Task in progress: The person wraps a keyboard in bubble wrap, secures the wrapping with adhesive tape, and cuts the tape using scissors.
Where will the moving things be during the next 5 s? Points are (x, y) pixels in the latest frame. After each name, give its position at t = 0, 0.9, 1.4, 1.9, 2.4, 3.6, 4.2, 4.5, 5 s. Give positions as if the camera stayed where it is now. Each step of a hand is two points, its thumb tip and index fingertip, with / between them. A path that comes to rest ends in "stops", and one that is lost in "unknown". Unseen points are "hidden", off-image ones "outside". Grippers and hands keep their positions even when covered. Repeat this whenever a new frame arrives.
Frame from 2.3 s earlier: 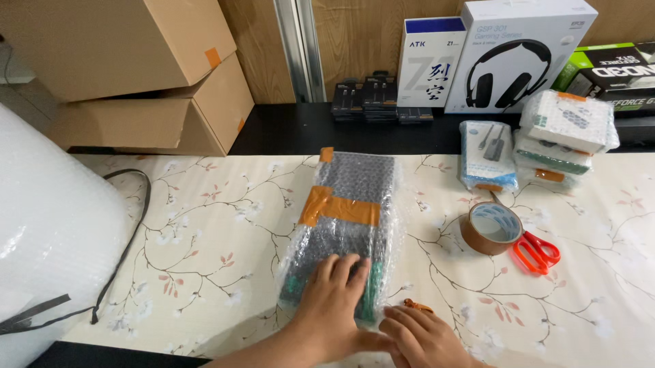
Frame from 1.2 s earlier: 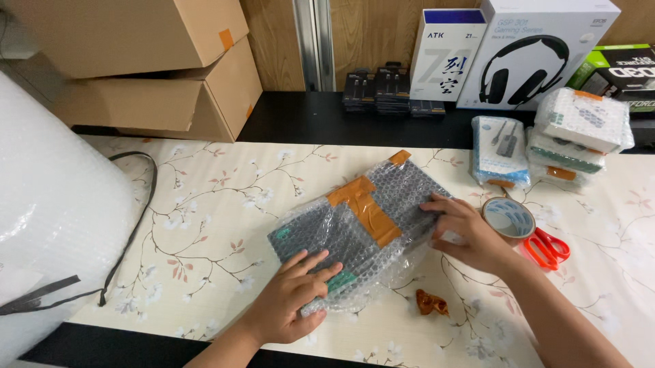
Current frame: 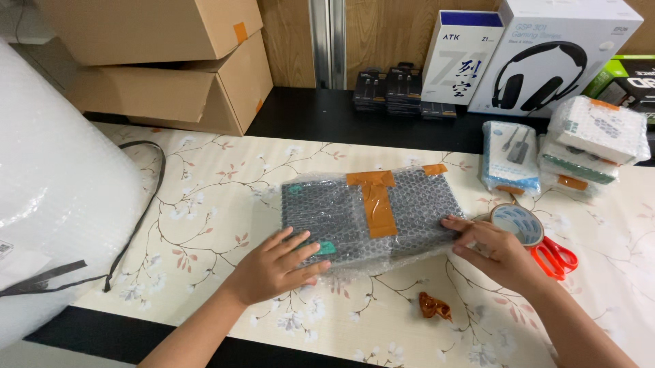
bubble-wrapped keyboard box: (368, 219) (371, 214) (371, 212) (372, 209) (375, 206) (385, 204) (379, 206) stops
left hand: (315, 281)/(329, 265) (324, 266)/(321, 256) (323, 244)/(331, 238) (327, 240)/(324, 238) (328, 240)/(324, 230) (324, 257)/(325, 247) (311, 243)/(313, 243) (306, 242)/(308, 242) (304, 241)/(306, 220)
right hand: (456, 252)/(457, 252) (453, 247)/(455, 224) (450, 243)/(454, 217) (426, 255)/(414, 245) (331, 253)/(329, 219) (353, 247)/(352, 231) (428, 267)/(433, 233) (455, 249)/(449, 241) (451, 243)/(451, 227)

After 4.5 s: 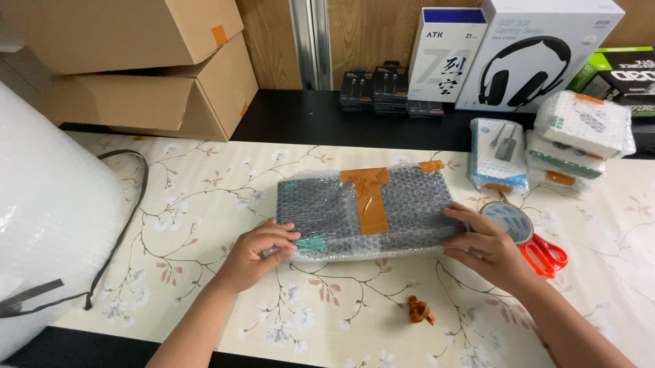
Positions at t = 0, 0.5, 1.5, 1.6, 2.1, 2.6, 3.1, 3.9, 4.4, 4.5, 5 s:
roll of brown tape: (505, 225) (505, 225) (505, 225) (499, 226) (466, 223) (386, 258) (387, 273) (385, 293) (393, 294) (393, 291) (402, 278)
left hand: (293, 252)/(296, 251) (291, 251)/(293, 229) (290, 234)/(302, 221) (290, 235)/(302, 216) (401, 287)/(390, 228) (397, 286)/(393, 292) (397, 278)/(394, 284) (401, 304)/(370, 299) (406, 271)/(387, 269) (407, 261)/(391, 261) (411, 243)/(409, 251)
right hand: (445, 253)/(440, 244) (442, 246)/(441, 230) (498, 215)/(493, 203) (515, 204)/(525, 192) (499, 211)/(501, 206) (404, 261)/(401, 238) (412, 280)/(415, 276) (410, 266)/(402, 256) (412, 259)/(408, 252) (413, 253)/(408, 242) (497, 212)/(498, 185)

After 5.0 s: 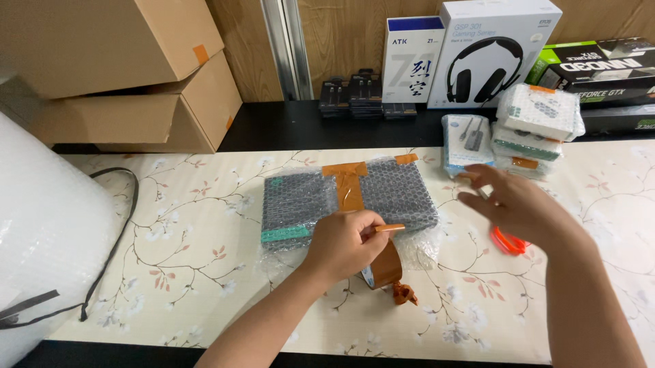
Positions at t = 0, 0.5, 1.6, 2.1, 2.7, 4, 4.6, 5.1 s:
roll of brown tape: (381, 266) (374, 264) (372, 261) (372, 261) (374, 264) (368, 256) (222, 231) (221, 231)
red-handled scissors: (506, 238) (501, 224) (452, 228) (430, 232) (429, 234) (492, 201) (496, 213) (491, 220)
short cut piece of brown tape: hidden hidden hidden hidden (378, 234) (352, 186) (196, 178) (228, 195)
left hand: (386, 231)/(385, 240) (383, 221)/(376, 232) (372, 225)/(369, 231) (376, 226)/(369, 234) (380, 234)/(376, 238) (381, 249)/(353, 187) (232, 229)/(198, 188) (253, 239)/(223, 201)
right hand: (462, 198)/(462, 174) (513, 240)/(528, 237) (478, 248)/(465, 222) (449, 245)/(442, 228) (450, 251)/(437, 225) (485, 202)/(528, 227) (498, 224)/(519, 228) (512, 237)/(514, 233)

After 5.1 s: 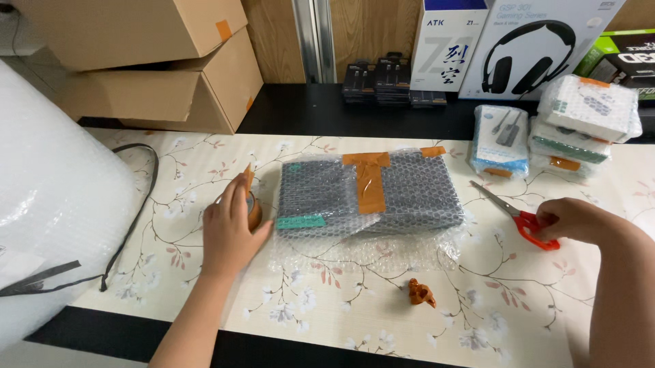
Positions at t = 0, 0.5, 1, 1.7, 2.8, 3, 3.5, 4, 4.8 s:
short cut piece of brown tape: (249, 176) (376, 171) (382, 192) (386, 196) (451, 238) (437, 217) (431, 210) (441, 210) (429, 231)
left hand: (271, 221)/(243, 181) (373, 233)/(378, 179) (376, 236)/(380, 194) (374, 235)/(379, 195) (428, 242)/(444, 235) (417, 232)/(429, 214) (414, 229)/(424, 207) (423, 235)/(434, 210) (417, 270)/(428, 226)
right hand: (544, 238)/(546, 235) (406, 227)/(403, 212) (467, 242)/(459, 240) (476, 253)/(462, 247) (490, 225)/(482, 220) (458, 261)/(454, 227) (463, 264)/(466, 247) (468, 225)/(475, 223) (439, 257)/(445, 231)

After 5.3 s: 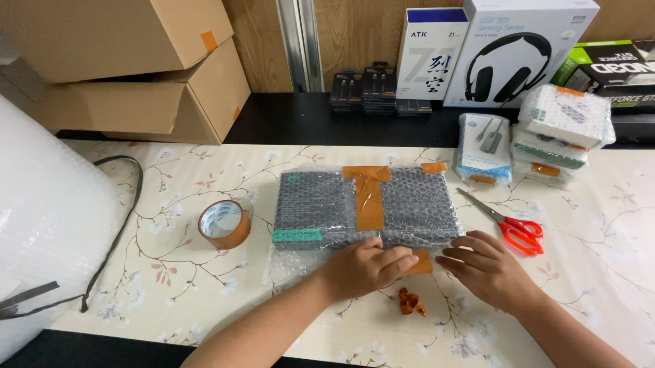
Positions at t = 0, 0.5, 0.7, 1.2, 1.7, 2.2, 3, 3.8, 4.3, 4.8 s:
bubble-wrapped keyboard box: (366, 208) (363, 208) (364, 208) (364, 209) (359, 206) (363, 208) (373, 204) stops
short cut piece of brown tape: (419, 263) (416, 256) (415, 228) (398, 212) (384, 193) (305, 271) (302, 237) (320, 232) (319, 204) (317, 202)
left hand: (399, 257)/(414, 257) (398, 255)/(409, 252) (403, 249)/(409, 228) (400, 241)/(393, 208) (390, 229)/(378, 196) (291, 274)/(304, 268) (301, 251)/(304, 233) (330, 267)/(325, 225) (330, 249)/(317, 202) (330, 247)/(314, 198)
right hand: (446, 272)/(438, 261) (443, 249)/(441, 237) (444, 244)/(444, 228) (464, 243)/(466, 236) (384, 238)/(391, 222) (391, 239)/(395, 225) (393, 230)/(380, 219) (368, 238)/(374, 227) (373, 240)/(377, 224) (336, 242)/(334, 210)

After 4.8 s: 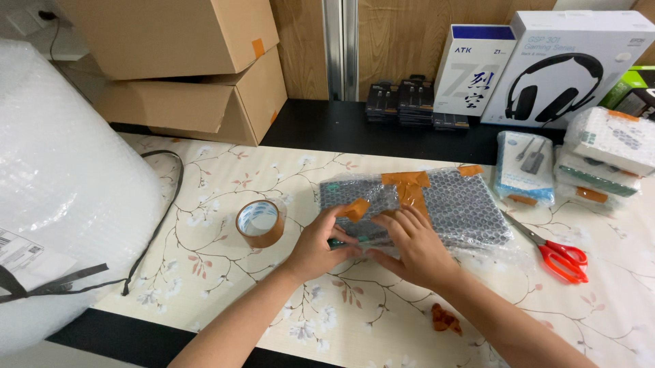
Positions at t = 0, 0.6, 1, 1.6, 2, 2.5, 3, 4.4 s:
short cut piece of brown tape: (354, 210) (383, 207) (401, 190) (389, 202) (360, 262) (364, 251) (366, 249) (366, 244)
left hand: (364, 255)/(351, 205) (362, 253)/(340, 189) (361, 249)/(364, 233) (355, 252)/(354, 246) (352, 248)/(350, 247) (356, 252)/(351, 247) (356, 251)/(350, 247) (361, 256)/(355, 236)
right hand: (370, 251)/(370, 218) (387, 198)/(386, 201) (386, 264)/(408, 197) (389, 251)/(393, 208) (364, 267)/(362, 259) (368, 254)/(367, 242) (370, 255)/(380, 229) (384, 217)/(386, 206)

